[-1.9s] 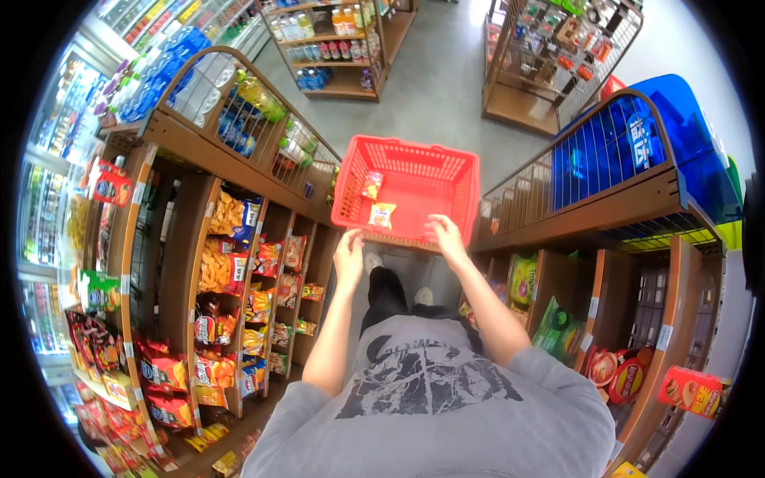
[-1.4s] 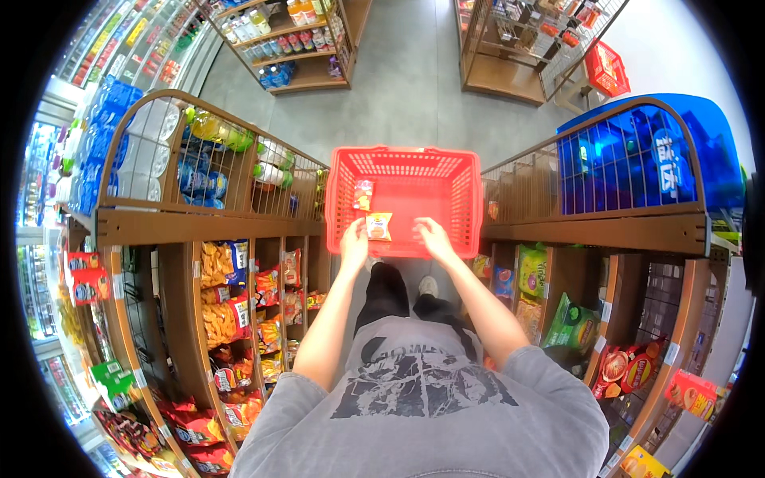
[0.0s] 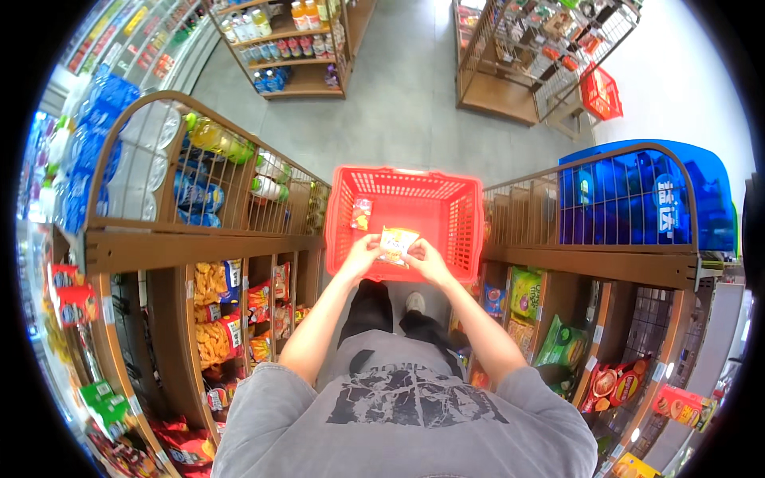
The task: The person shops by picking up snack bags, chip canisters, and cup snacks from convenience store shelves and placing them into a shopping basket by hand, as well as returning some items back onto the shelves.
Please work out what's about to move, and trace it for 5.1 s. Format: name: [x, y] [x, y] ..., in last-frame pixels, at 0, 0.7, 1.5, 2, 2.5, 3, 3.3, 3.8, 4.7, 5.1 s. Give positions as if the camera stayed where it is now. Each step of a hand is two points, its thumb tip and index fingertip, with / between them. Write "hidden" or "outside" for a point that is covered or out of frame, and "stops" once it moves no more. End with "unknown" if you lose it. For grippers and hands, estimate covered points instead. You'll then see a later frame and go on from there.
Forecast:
small yellow Enaak snack packet: [397, 245] [363, 302] [247, 439] outside outside outside outside stops
left hand: [386, 248]/[385, 238] [358, 312]/[345, 299] [252, 444]/[238, 437] outside outside outside outside outside [325, 365]/[318, 357] [375, 312]/[369, 302]
right hand: [402, 255]/[408, 250] [376, 307]/[370, 284] [259, 442]/[240, 427] outside outside outside outside outside [332, 344]/[323, 337] [408, 279]/[403, 270]

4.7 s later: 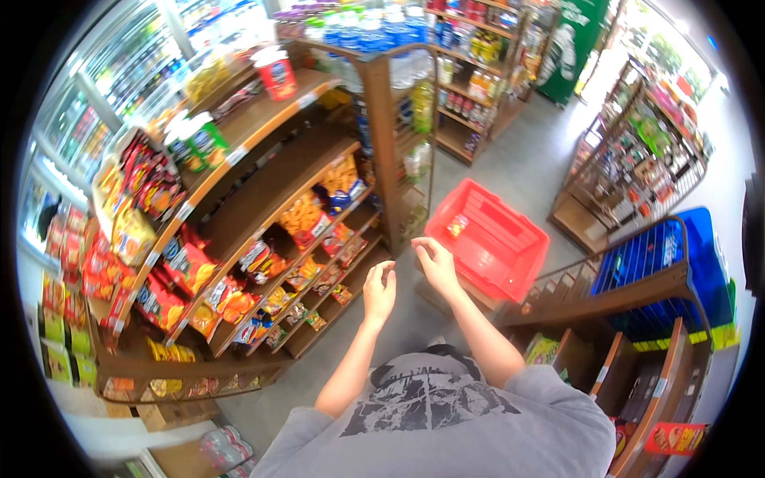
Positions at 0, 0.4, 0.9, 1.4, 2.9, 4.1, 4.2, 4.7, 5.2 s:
small red snack packet: [457, 226] [457, 226] [457, 226] [457, 226] [485, 234] [314, 275] [290, 274] [148, 322] [95, 311]
left hand: [392, 271]/[391, 263] [445, 268]/[445, 261] [446, 249]/[446, 242] [449, 233]/[451, 225] [481, 243]/[476, 239] [323, 292]/[313, 279] [298, 288]/[288, 275] [153, 338]/[147, 325] [95, 327]/[83, 317]
right hand: [420, 246]/[416, 241] [485, 253]/[482, 248] [490, 261]/[486, 259] [480, 258]/[476, 257] [485, 245]/[488, 243] [328, 293]/[326, 274] [301, 290]/[299, 267] [161, 334]/[155, 309] [107, 312]/[99, 290]

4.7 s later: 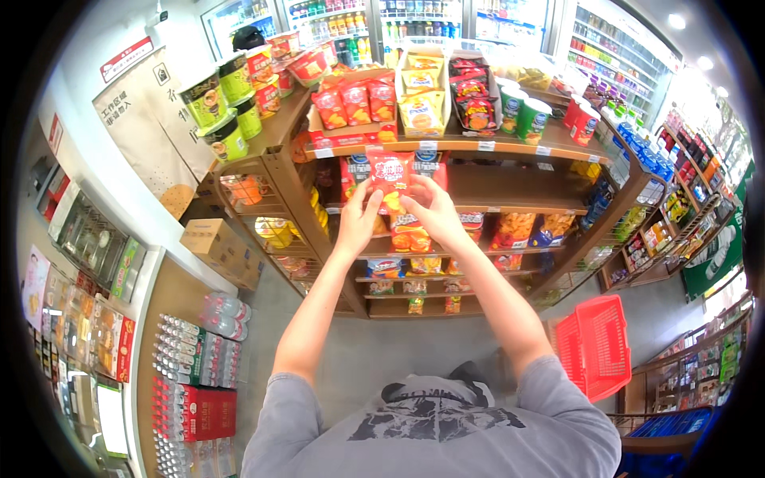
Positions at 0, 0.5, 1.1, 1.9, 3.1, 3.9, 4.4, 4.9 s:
small red snack packet: [390, 179] [339, 118] [333, 116] [331, 112] hidden hidden hidden hidden
left hand: [379, 193]/[374, 180] [326, 126]/[317, 108] [323, 113]/[326, 108] [329, 138]/[332, 128] [604, 290]/[601, 294] [668, 403]/[665, 404] unknown
right hand: [403, 198]/[408, 178] [355, 132]/[362, 112] [337, 116]/[341, 108] [382, 157]/[384, 133] [646, 321]/[648, 311] [656, 463]/[661, 460] unknown

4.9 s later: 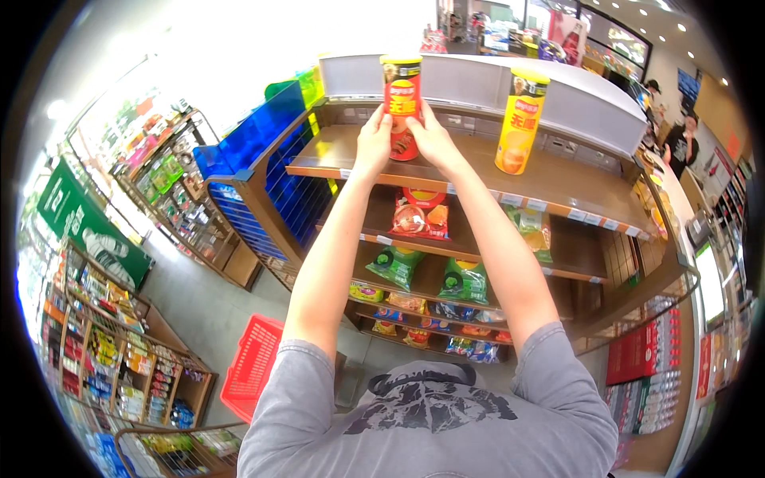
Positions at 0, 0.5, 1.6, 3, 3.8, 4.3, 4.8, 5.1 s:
red Lay's chip canister: [402, 108] [374, 103] [254, 356] [269, 387] [277, 399] [267, 401] stops
left hand: [388, 114]/[388, 103] [374, 131]/[346, 101] [265, 369]/[265, 362] [280, 396]/[282, 392] [288, 404]/[292, 407] [280, 396]/[277, 395] [264, 365]/[258, 358] [265, 318]/[260, 306]
right hand: [408, 116]/[421, 96] [393, 118]/[395, 87] [275, 368]/[265, 343] [282, 397]/[285, 389] [298, 409]/[296, 398] [278, 386]/[277, 382] [274, 349]/[269, 345] [294, 297]/[289, 294]

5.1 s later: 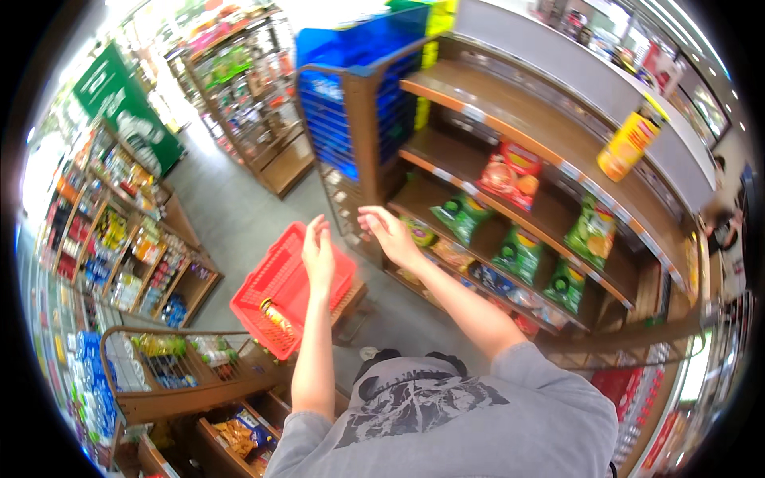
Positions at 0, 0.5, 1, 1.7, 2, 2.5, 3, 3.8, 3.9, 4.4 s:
yellow Lay's chip canister: [630, 141] [630, 141] [630, 141] [641, 120] [620, 126] [520, 160] [399, 212] [318, 277] [307, 285] [289, 285]
left hand: [324, 230]/[321, 217] [538, 152]/[543, 131] [611, 117]/[600, 94] [620, 115]/[624, 102] [606, 151]/[597, 113] [522, 208]/[498, 162] [409, 247]/[388, 217] [328, 300]/[317, 282] [320, 306]/[308, 291] [308, 298]/[291, 292]
right hand: [370, 217]/[362, 212] [598, 175]/[586, 156] [642, 139]/[666, 147] [635, 127]/[638, 117] [618, 134]/[612, 119] [517, 192]/[518, 161] [400, 238]/[406, 208] [324, 294]/[327, 278] [313, 299]/[314, 286] [295, 294]/[297, 284]

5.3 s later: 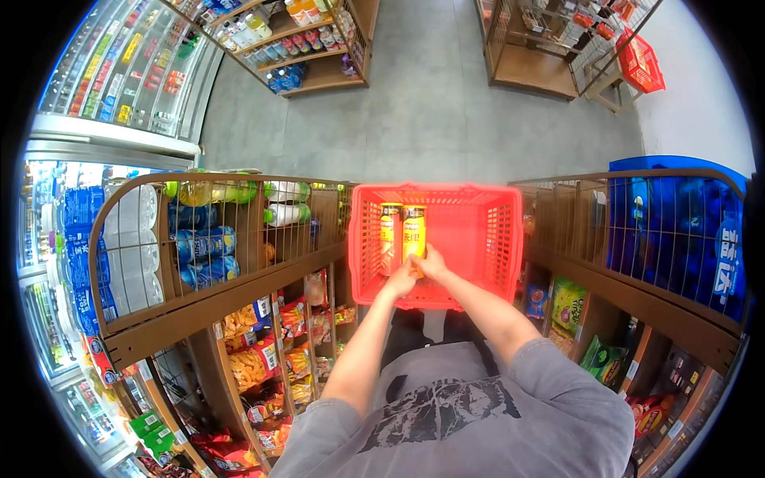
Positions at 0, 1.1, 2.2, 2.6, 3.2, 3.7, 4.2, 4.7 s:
red Lay's chip bag: [650, 412] [650, 412] [650, 412] [650, 412] [634, 405] [604, 443] [543, 446] [512, 426]
left hand: [419, 273]/[412, 256] [428, 302]/[434, 291] [555, 435]/[565, 428] [620, 418]/[634, 404] [642, 395]/[645, 381] [594, 445]/[613, 413] [525, 448]/[538, 430] [498, 430]/[508, 407]
right hand: [410, 256]/[420, 245] [459, 309]/[458, 296] [557, 463]/[566, 452] [595, 459]/[605, 455] [625, 420]/[628, 419] [582, 459]/[602, 442] [516, 456]/[543, 442] [493, 440]/[517, 419]

